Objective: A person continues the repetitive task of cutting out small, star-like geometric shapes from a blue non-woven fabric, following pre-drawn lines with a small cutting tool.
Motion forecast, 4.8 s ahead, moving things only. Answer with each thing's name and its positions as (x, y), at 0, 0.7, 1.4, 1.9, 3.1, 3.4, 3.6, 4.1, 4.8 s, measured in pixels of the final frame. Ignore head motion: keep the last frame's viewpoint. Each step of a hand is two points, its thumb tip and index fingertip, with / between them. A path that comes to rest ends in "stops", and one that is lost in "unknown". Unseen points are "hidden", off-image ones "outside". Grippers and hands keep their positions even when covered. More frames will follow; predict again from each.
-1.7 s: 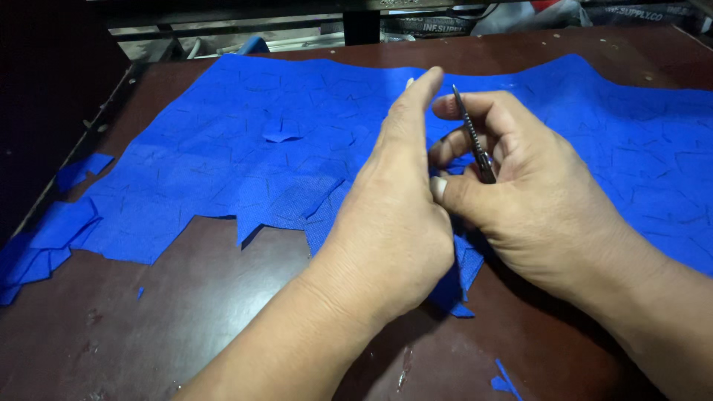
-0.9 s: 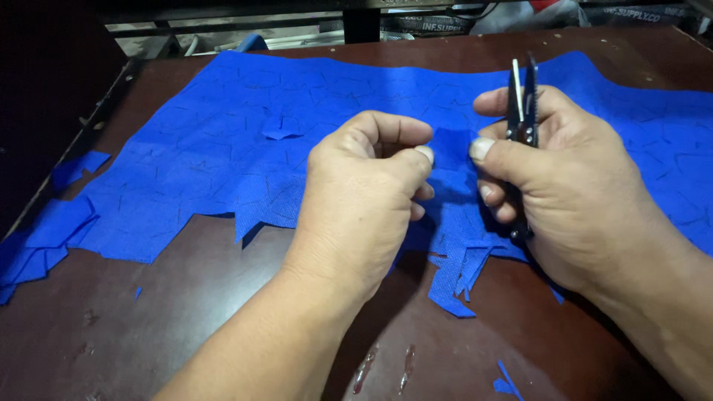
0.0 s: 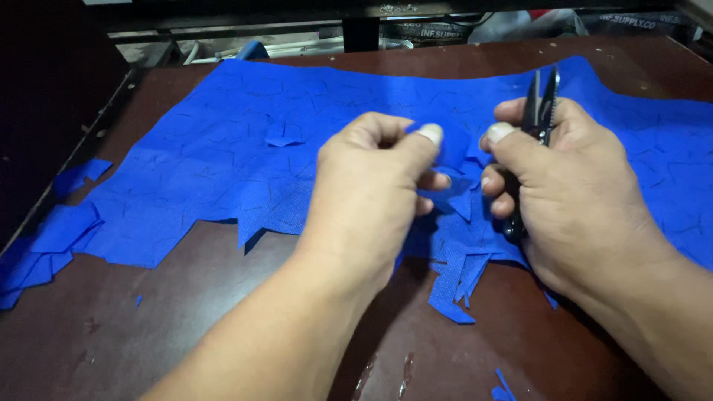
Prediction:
black thread snips: (531, 139) (507, 158) (557, 173) (543, 170) (531, 109) (510, 110) (467, 138) (361, 166) (359, 185)
large blue fabric sheet: (356, 106) (356, 106) (356, 106) (356, 106) (382, 146) (388, 143) (391, 136) (395, 110) (411, 120)
small blue fabric cutout: (448, 162) (215, 168) (89, 214) hidden outside stops
left hand: (437, 128)/(427, 136) (209, 145)/(211, 149) (54, 223)/(75, 207) (124, 191)/(134, 177) (208, 192)/(179, 195) (201, 145)/(197, 131) (227, 159)/(212, 140) (213, 164)/(198, 148) (204, 166)/(220, 164)
right hand: (491, 134)/(503, 112) (500, 110)/(474, 125) (538, 125)/(510, 143) (527, 135)/(502, 147) (521, 118)/(514, 147) (499, 122)/(496, 130) (446, 156)/(460, 142) (328, 197)/(323, 135) (333, 209)/(337, 171)

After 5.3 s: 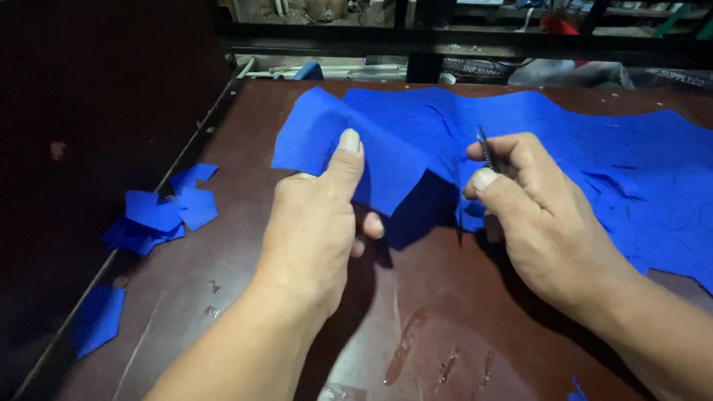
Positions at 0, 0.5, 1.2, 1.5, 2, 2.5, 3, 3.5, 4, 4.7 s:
black thread snips: (490, 159) (504, 152) (469, 246) (462, 225) (458, 227) (462, 232) (466, 234) (474, 227) (483, 231) (482, 239)
large blue fabric sheet: (490, 128) (475, 142) (485, 148) (493, 144) (506, 139) (520, 143) (517, 149) stops
left hand: (354, 132)/(361, 189) (376, 182)/(377, 210) (378, 163)/(364, 179) (387, 161)/(382, 175) (384, 143)/(369, 157) (401, 166)/(380, 172) (397, 164)/(371, 175) (415, 166)/(396, 173) (424, 171)/(414, 167) (430, 180)/(432, 198)
right hand: (482, 176)/(468, 158) (510, 167)/(481, 152) (454, 197)/(412, 218) (443, 179)/(418, 201) (439, 181)/(410, 200) (446, 189)/(421, 209) (446, 186)/(421, 200) (460, 173)/(446, 224) (472, 174)/(456, 223) (470, 184)/(451, 204)

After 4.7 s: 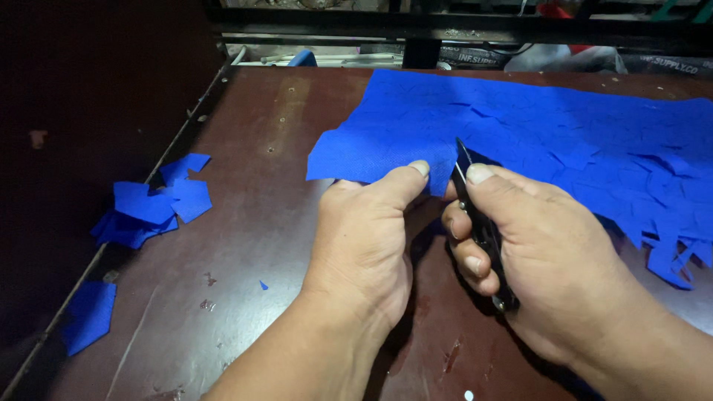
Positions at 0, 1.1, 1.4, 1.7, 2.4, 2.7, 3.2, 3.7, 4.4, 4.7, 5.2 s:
black thread snips: (482, 226) (475, 226) (475, 226) (474, 225) (470, 218) (467, 213) (461, 171) (571, 184) (503, 204) (504, 200) (517, 185)
large blue fabric sheet: (524, 134) (516, 135) (516, 135) (518, 134) (511, 138) (508, 138) (510, 136) (473, 131) (490, 121) (482, 114) (467, 120)
left hand: (429, 165)/(432, 184) (426, 173)/(405, 181) (425, 172)/(401, 180) (427, 175)/(400, 184) (432, 181)/(397, 191) (434, 182)/(405, 189) (435, 186)/(408, 187) (425, 187)/(405, 170) (394, 145)/(394, 126) (347, 139)/(374, 118) (327, 135)/(371, 114)
right hand: (470, 169)/(450, 191) (465, 171)/(459, 212) (461, 171)/(456, 207) (463, 171)/(450, 202) (462, 170)/(461, 217) (457, 169)/(459, 217) (456, 170)/(460, 216) (544, 134)/(496, 186) (471, 166)/(449, 207) (468, 163)/(446, 204) (474, 151)/(459, 200)

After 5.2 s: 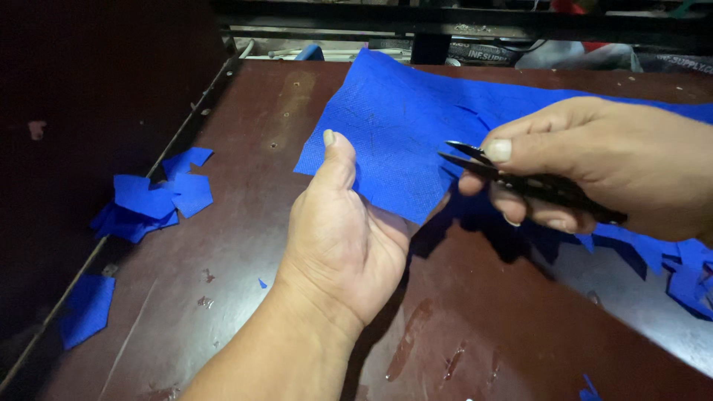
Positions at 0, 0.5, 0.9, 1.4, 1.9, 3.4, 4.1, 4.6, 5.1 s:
black thread snips: (529, 186) (540, 189) (548, 166) (521, 184) (513, 185) (457, 179) (456, 179) (462, 179) (475, 186)
large blue fabric sheet: (479, 117) (487, 120) (472, 123) (461, 118) (458, 117) (453, 112) stops
left hand: (334, 130)/(379, 110) (349, 128)/(393, 125) (362, 135)/(385, 130) (361, 133)/(382, 120) (348, 136)/(373, 129) (403, 177)/(412, 165) (403, 172)/(416, 168) (403, 172)/(421, 171) (403, 174)/(405, 180)
right hand: (485, 150)/(468, 201) (487, 156)/(480, 207) (502, 136)/(485, 186) (477, 154)/(460, 205) (472, 155)/(453, 207) (445, 162)/(440, 205) (446, 165)/(445, 201) (446, 160)/(443, 199) (438, 158)/(471, 196)

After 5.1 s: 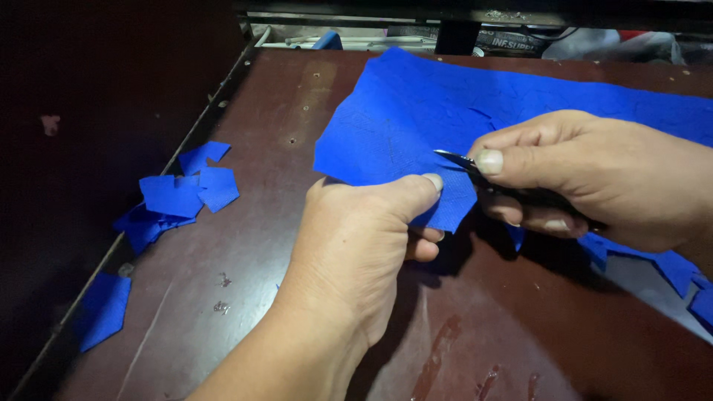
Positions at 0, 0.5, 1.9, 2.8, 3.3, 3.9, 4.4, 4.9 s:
black thread snips: (513, 192) (508, 191) (468, 167) (453, 168) (501, 183) (453, 162) (561, 175) (534, 145)
large blue fabric sheet: (496, 106) (497, 106) (497, 108) (494, 109) (485, 109) (502, 106) (497, 128) (551, 114)
left hand: (436, 179)/(437, 185) (435, 178)/(436, 183) (423, 176)/(426, 185) (429, 182)/(437, 197) (440, 192)/(437, 197) (434, 185)/(432, 192) (438, 185)/(441, 194) (410, 175)/(405, 171)
right hand: (471, 158)/(507, 202) (466, 154)/(493, 209) (472, 167)/(508, 212) (456, 173)/(482, 208) (465, 157)/(505, 201) (458, 167)/(501, 200) (534, 133)/(499, 177) (547, 142)/(518, 167)

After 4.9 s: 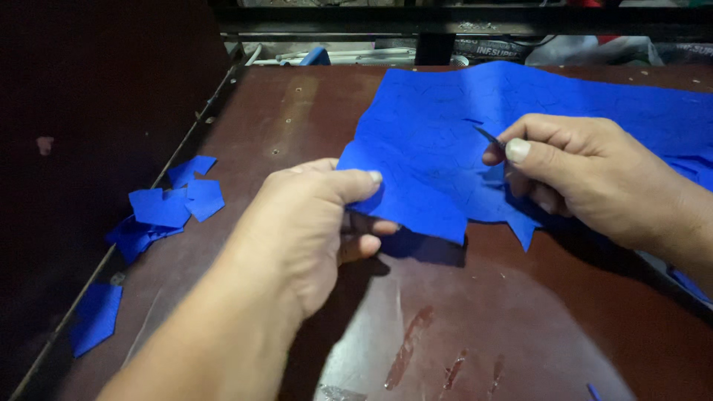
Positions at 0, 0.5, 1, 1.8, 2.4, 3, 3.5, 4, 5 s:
black thread snips: (497, 146) (539, 146) (510, 147) (599, 282) (646, 270) (641, 203) (637, 151) (647, 270) (603, 310)
large blue fabric sheet: (501, 117) (548, 130) (562, 108) (659, 149) (696, 148) (556, 158) (508, 129) (500, 120) (438, 130)
left hand: (380, 178)/(377, 175) (390, 199)/(396, 201) (423, 225)/(417, 206) (518, 156)/(519, 164) (565, 194)/(534, 205) (463, 192)/(447, 203) (473, 183)/(462, 201) (486, 166)/(484, 176) (492, 174)/(484, 191)
right hand: (507, 143)/(485, 167) (534, 158)/(534, 160) (512, 162)/(503, 153) (586, 222)/(536, 233) (630, 201)/(583, 219) (657, 154)/(687, 139) (605, 208)/(596, 165) (648, 222)/(600, 228) (578, 241)/(531, 263)

